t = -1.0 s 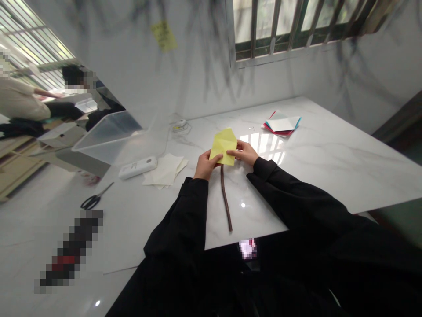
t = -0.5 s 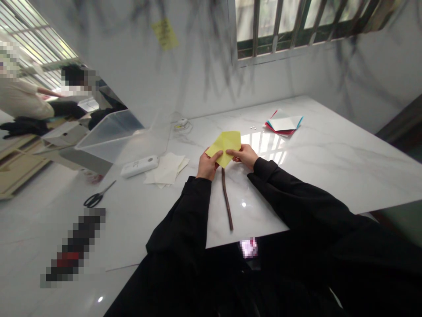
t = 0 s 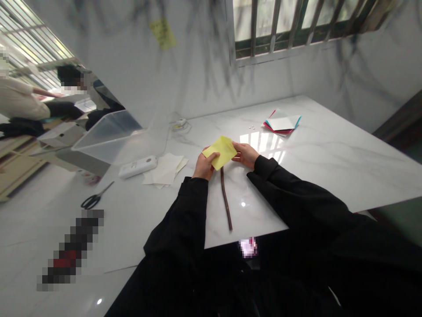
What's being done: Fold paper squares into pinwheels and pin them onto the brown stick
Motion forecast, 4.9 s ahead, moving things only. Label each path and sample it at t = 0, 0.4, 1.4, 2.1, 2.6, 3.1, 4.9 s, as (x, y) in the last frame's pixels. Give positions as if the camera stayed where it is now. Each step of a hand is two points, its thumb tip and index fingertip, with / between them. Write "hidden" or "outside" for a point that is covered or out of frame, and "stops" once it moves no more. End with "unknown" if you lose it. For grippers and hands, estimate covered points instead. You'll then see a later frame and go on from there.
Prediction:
right hand: (229, 141)/(228, 147) (224, 154)/(225, 154) stops

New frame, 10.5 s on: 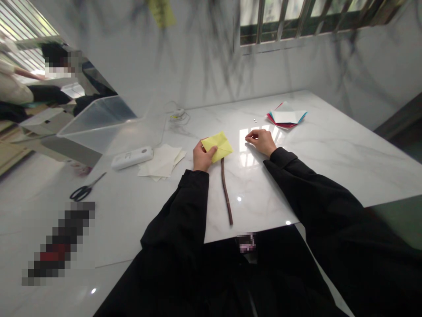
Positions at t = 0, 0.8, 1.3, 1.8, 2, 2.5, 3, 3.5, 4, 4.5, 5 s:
yellow folded paper square: (218, 147) (218, 147) (218, 146) (217, 146) (217, 146) (222, 146) (227, 148) stops
left hand: (217, 147)/(211, 140) (218, 147)/(211, 140) (218, 147)/(211, 140) (217, 147)/(211, 140) (217, 147)/(211, 140) (222, 146)/(216, 142) (228, 149)/(225, 144) stops
right hand: (247, 139)/(246, 140) (247, 137)/(247, 138) (246, 136)/(250, 137) (247, 134)/(249, 136) (246, 134)/(249, 136) (242, 134)/(244, 134) (230, 148)/(230, 148) (229, 149)/(230, 149) (228, 148)/(230, 148) (227, 146)/(228, 136) (227, 147)/(228, 141)

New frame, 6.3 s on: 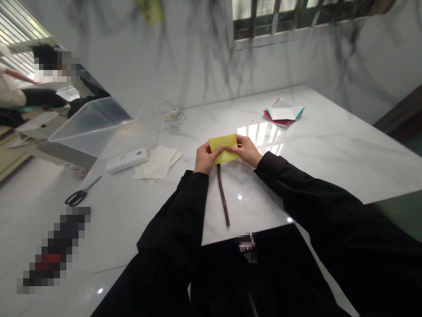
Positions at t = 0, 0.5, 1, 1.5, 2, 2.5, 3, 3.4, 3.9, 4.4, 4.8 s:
yellow folded paper square: (224, 148) (225, 147) (236, 142) (234, 143) (235, 149) (236, 151) (235, 151) (234, 152) (238, 145) (230, 132) (229, 130)
brown wooden stick: (222, 193) (222, 193) (220, 190) (206, 182) (207, 180) (210, 185) (209, 187) (209, 191) (209, 187) (207, 179) (206, 180)
small metal pin: hidden hidden hidden hidden hidden hidden hidden hidden (238, 145) (231, 132) (229, 130)
left hand: (225, 147)/(222, 142) (217, 142)/(218, 142) (222, 155)/(220, 147) (223, 151)/(221, 145) (221, 151)/(223, 146) (226, 160)/(228, 154) (227, 161)/(229, 155) (227, 164)/(230, 158) (226, 160)/(230, 154) (221, 153)/(222, 145) (220, 150)/(220, 143)
right hand: (223, 147)/(224, 142) (224, 148)/(224, 144) (235, 143)/(233, 144) (234, 144)/(233, 142) (234, 149)/(234, 150) (234, 150)/(234, 151) (233, 152)/(235, 152) (234, 153)/(234, 150) (238, 144)/(237, 139) (247, 134)/(245, 123) (248, 141)/(245, 146)

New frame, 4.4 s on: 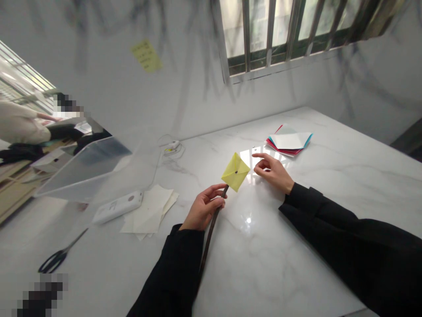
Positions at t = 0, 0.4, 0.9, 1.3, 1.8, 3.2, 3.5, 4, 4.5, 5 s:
right hand: (254, 170)/(251, 157) (257, 177)/(254, 183) (254, 182)/(251, 186) (259, 179)/(254, 181) (260, 180)/(254, 181) (262, 176)/(259, 180) (262, 177)/(254, 172) (262, 176)/(255, 169) (261, 179)/(258, 183) (260, 185)/(257, 191)

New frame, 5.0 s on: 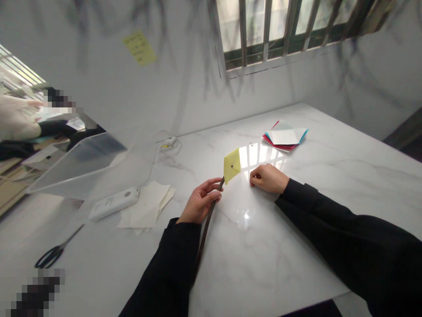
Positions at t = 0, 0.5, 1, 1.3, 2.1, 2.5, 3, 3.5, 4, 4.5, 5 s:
yellow folded paper square: (231, 166) (213, 156) (206, 160) (207, 162) (204, 174) (209, 175) (217, 177) (217, 179) (218, 178) (218, 177) (224, 170)
brown wooden stick: (205, 229) (227, 217) (243, 212) (242, 216) (241, 223) (235, 236) (234, 246) (232, 248) (230, 250) (225, 250) (221, 234)
small metal pin: (232, 166) (213, 156) (206, 161) (208, 162) (204, 174) (210, 175) (218, 177) (219, 179) (219, 178) (220, 178) (224, 170)
left hand: (222, 193)/(222, 181) (220, 186)/(218, 174) (223, 187)/(220, 174) (218, 183)/(217, 175) (202, 174)/(204, 167) (207, 174)/(210, 171) (214, 176)/(220, 173) (216, 176)/(220, 175) (217, 176)/(221, 176) (217, 176)/(220, 176) (206, 176)/(206, 174)
right hand: (255, 180)/(253, 186) (248, 182)/(245, 183) (224, 188)/(227, 194) (223, 199)/(225, 203) (225, 187)/(223, 187) (228, 170)/(224, 175) (224, 180)/(221, 177) (224, 182)/(222, 178) (224, 181)/(222, 179) (225, 181)/(222, 178) (229, 174)/(229, 171)

